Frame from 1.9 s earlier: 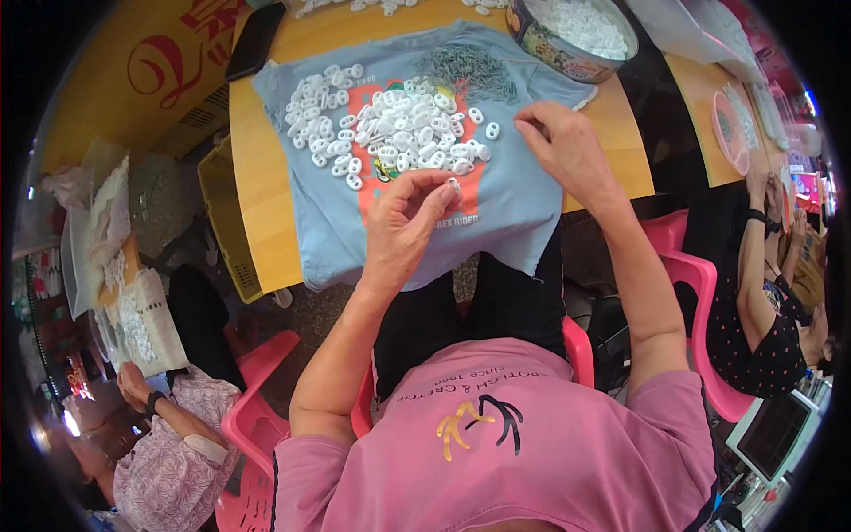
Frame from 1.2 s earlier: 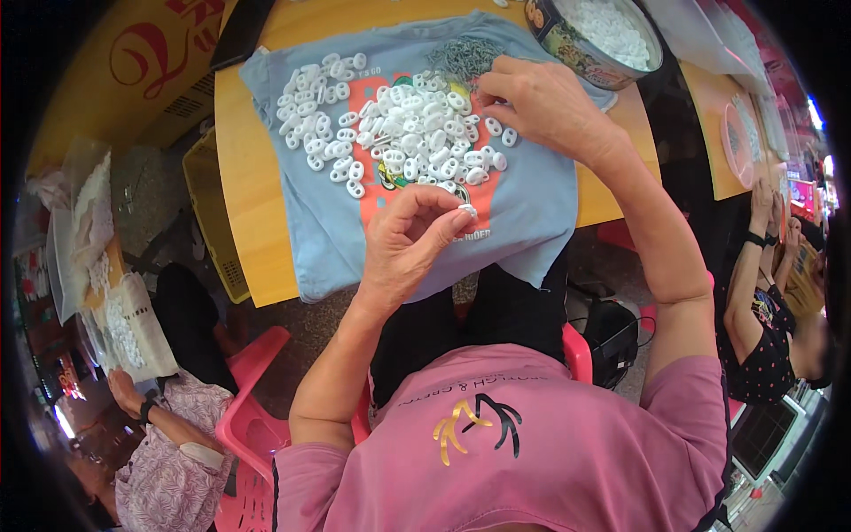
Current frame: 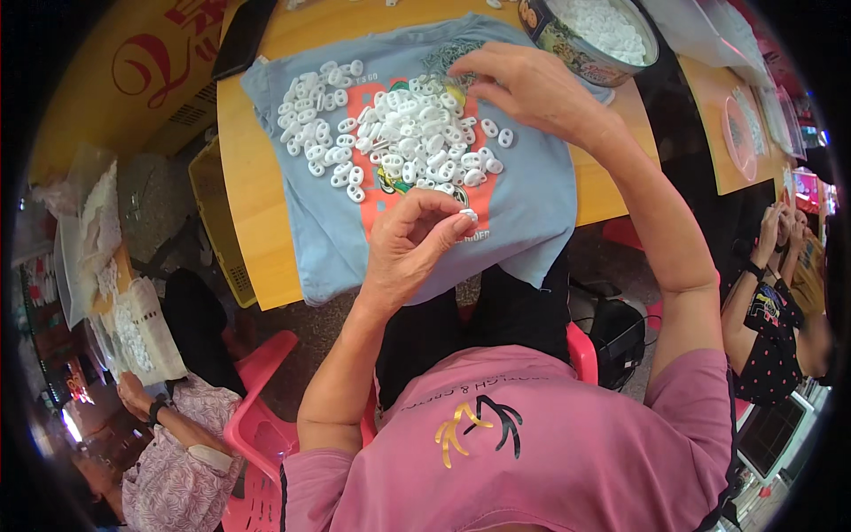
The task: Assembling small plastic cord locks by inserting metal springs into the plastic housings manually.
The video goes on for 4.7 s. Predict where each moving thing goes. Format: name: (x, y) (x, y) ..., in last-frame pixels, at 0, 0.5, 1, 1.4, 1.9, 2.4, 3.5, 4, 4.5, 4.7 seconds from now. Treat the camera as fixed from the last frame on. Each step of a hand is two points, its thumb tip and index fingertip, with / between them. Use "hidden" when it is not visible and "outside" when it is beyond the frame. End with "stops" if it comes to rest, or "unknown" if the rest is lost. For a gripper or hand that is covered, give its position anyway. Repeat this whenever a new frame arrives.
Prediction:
white plastic cord lock insert: (469, 215) (466, 218) (467, 218) (468, 218) (466, 214) (446, 195) (460, 215) (461, 214) (459, 206) (464, 207)
small metal spring: hidden hidden hidden hidden (470, 96) (503, 75) (464, 208) (468, 207) (471, 200) (473, 200)
right hand: (478, 92)/(473, 81) (502, 108)/(507, 100) (497, 103)/(497, 95) (496, 107)/(496, 100) (493, 99)/(492, 91) (512, 86)/(501, 84) (488, 196)/(469, 204) (495, 197)/(477, 202) stops

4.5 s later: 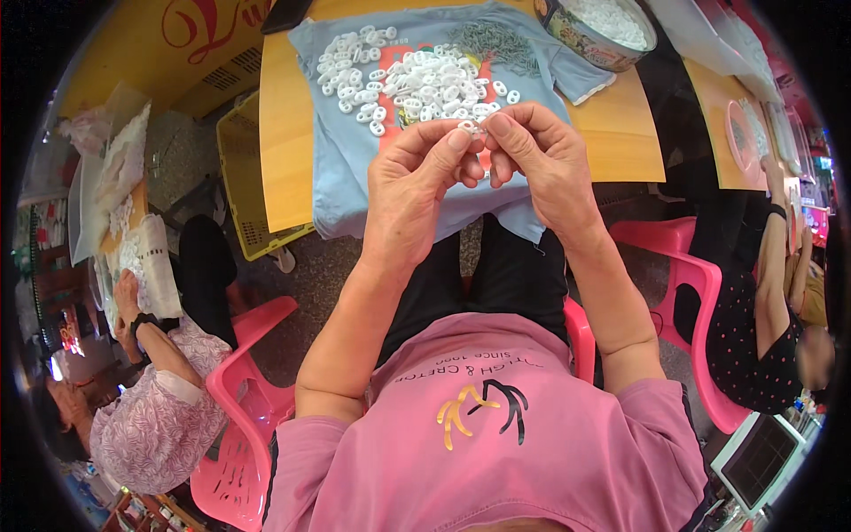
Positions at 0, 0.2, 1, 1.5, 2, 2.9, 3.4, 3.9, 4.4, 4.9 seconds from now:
white plastic cord lock insert: (468, 128) (472, 128) (470, 135) (468, 143) (481, 176) (457, 166) (486, 148) (497, 154) (405, 127) (442, 141)
small metal spring: (479, 125) (480, 126) (474, 134) (475, 144) hidden hidden hidden hidden hidden hidden
white oval cord lock housing: hidden hidden hidden hidden (502, 115) (517, 113) (516, 134) (509, 146) (475, 139) (457, 132)
left hand: (458, 132)/(466, 130) (466, 135)/(470, 132) (473, 140)/(469, 142) (462, 145)/(463, 148) (477, 181)/(475, 181) (453, 168)/(453, 167) (482, 155)/(482, 149) (489, 157)/(489, 149) (398, 131)/(400, 127) (438, 144)/(438, 141)
right hand: (500, 121)/(485, 126) (499, 120)/(486, 125) (485, 127)/(479, 136) (490, 145)/(490, 133) (493, 179)/(495, 179) (518, 116)/(519, 105) (532, 134)/(516, 119) (518, 132)/(494, 128) (501, 138)/(498, 126) (502, 125)/(496, 123)

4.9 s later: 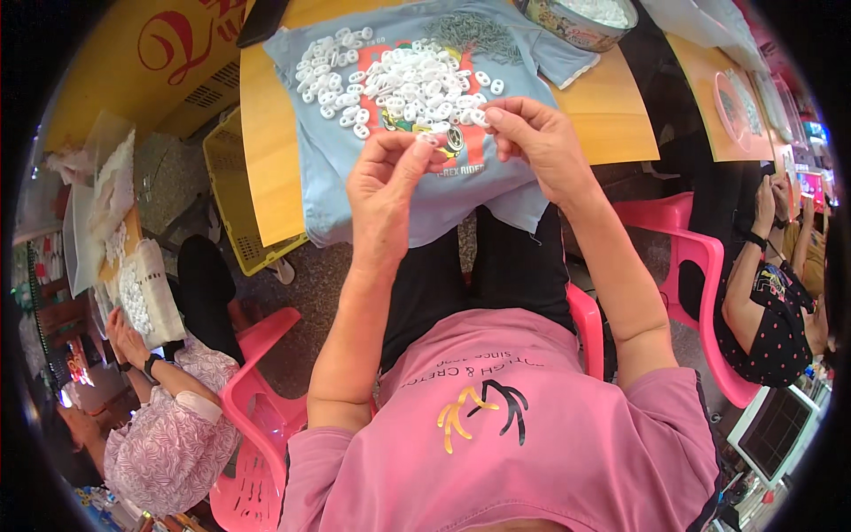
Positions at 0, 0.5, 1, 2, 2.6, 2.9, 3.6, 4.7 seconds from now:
white plastic cord lock insert: (427, 138) (474, 149) (476, 145) (463, 148) (447, 170) (418, 166) hidden hidden
white oval cord lock housing: (481, 118) (495, 121) (496, 131) (468, 137) (446, 167) (416, 163) hidden hidden
small metal spring: hidden hidden hidden hidden hidden hidden (463, 60) (508, 101)
left hand: (423, 142)/(423, 139) (471, 156)/(471, 148) (476, 151)/(470, 147) (460, 157)/(456, 147) (449, 182)/(478, 167) (409, 165)/(431, 149) (212, 162)/(187, 158) (458, 123)/(470, 112)
right hand: (487, 116)/(480, 114) (511, 126)/(492, 109) (509, 142)/(496, 121) (485, 144)/(472, 127) (471, 172)/(462, 106) (454, 170)/(446, 110) (476, 59)/(480, 54) (519, 110)/(514, 101)

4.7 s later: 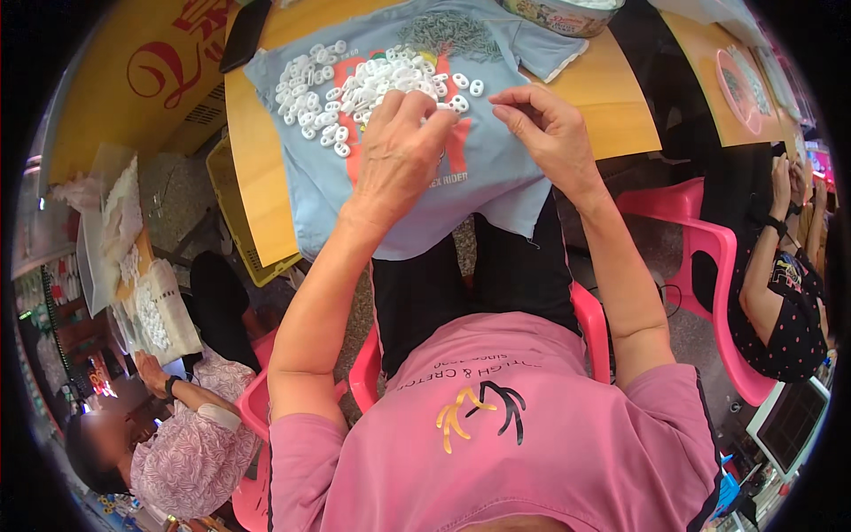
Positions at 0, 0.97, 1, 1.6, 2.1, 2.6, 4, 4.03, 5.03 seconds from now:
small metal spring: (489, 102) (447, 117) (443, 120) (436, 129) (440, 138) (439, 139) (456, 144) (456, 143) (446, 142)
white plastic cord lock insert: hidden (432, 123) (431, 123) (431, 125) (437, 136) (433, 141) (454, 149) (454, 148) (444, 144)
left hand: (439, 130)/(451, 118) (412, 120)/(413, 118) (413, 120)/(415, 118) (427, 125)/(423, 122) (433, 147)/(425, 127) (434, 146)/(439, 135) (451, 153)/(451, 157) stops
right hand: (502, 111)/(496, 102) (455, 121)/(447, 106) (453, 123)/(444, 109) (447, 136)/(440, 129) (451, 142)/(443, 125) (455, 137)/(448, 121) (468, 126)/(458, 137) (468, 127)/(458, 138) (452, 132)/(451, 138)

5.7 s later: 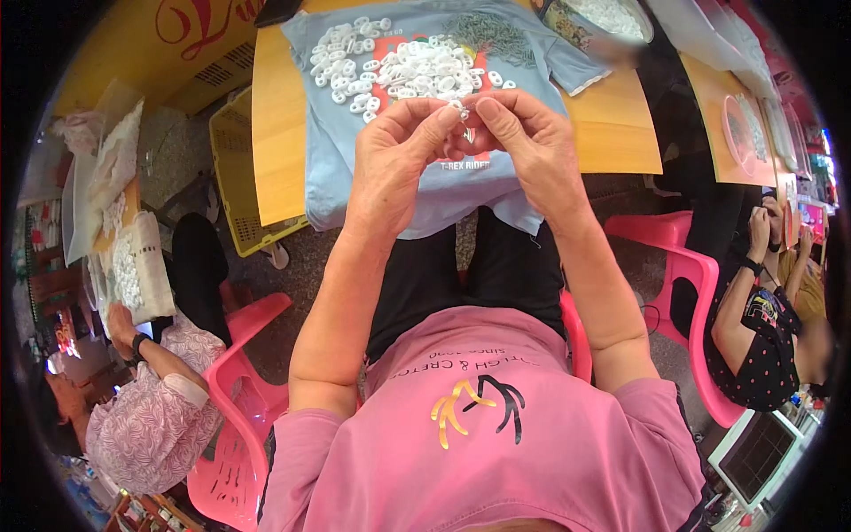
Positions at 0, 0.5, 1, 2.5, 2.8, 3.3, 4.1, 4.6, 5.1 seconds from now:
white plastic cord lock insert: (457, 108) (474, 153) (485, 184) (427, 143) (455, 137) (473, 127) stops
left hand: (448, 107)/(453, 108) (474, 154)/(468, 157) (487, 186)/(480, 191) (424, 144)/(429, 147) (450, 138)/(454, 142) (469, 126)/(471, 131) unknown
right hand: (484, 104)/(472, 104) (496, 156)/(504, 147) (489, 187)/(502, 189) (493, 128)/(496, 114) (507, 109)/(503, 105) (519, 115)/(500, 103) (494, 131)/(488, 115) (506, 125)/(494, 111) (498, 131)/(490, 116)

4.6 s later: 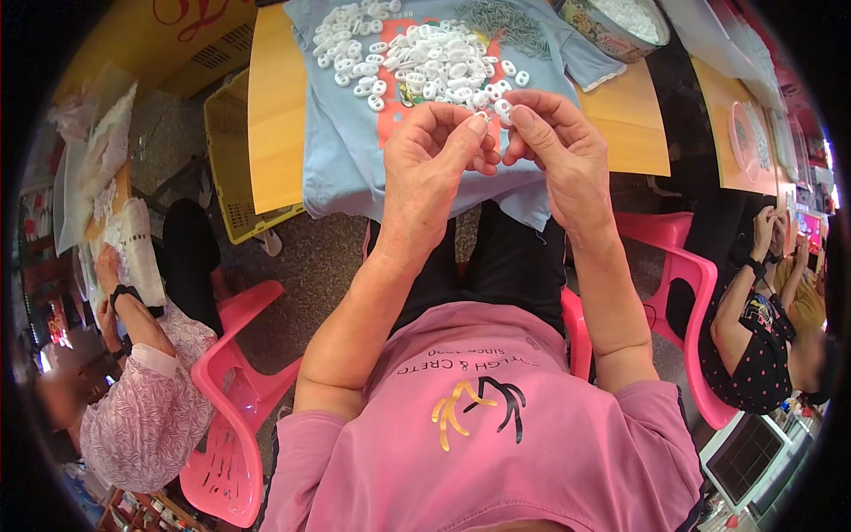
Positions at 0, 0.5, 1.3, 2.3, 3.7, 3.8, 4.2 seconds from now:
white plastic cord lock insert: (483, 116) (483, 116) (470, 117) (429, 170) hidden hidden hidden
white oval cord lock housing: (504, 112) (496, 114) (475, 111) (430, 168) hidden hidden hidden
left hand: (479, 118)/(476, 122) (482, 119)/(477, 124) (469, 120)/(468, 125) (428, 173)/(460, 164) (436, 110)/(437, 100) (437, 109)/(440, 98) (462, 110)/(458, 106)
right hand: (521, 115)/(508, 99) (512, 120)/(503, 104) (489, 118)/(480, 106) (446, 178)/(452, 123) (492, 116)/(493, 108) (493, 118)/(494, 108) (473, 115)/(473, 105)

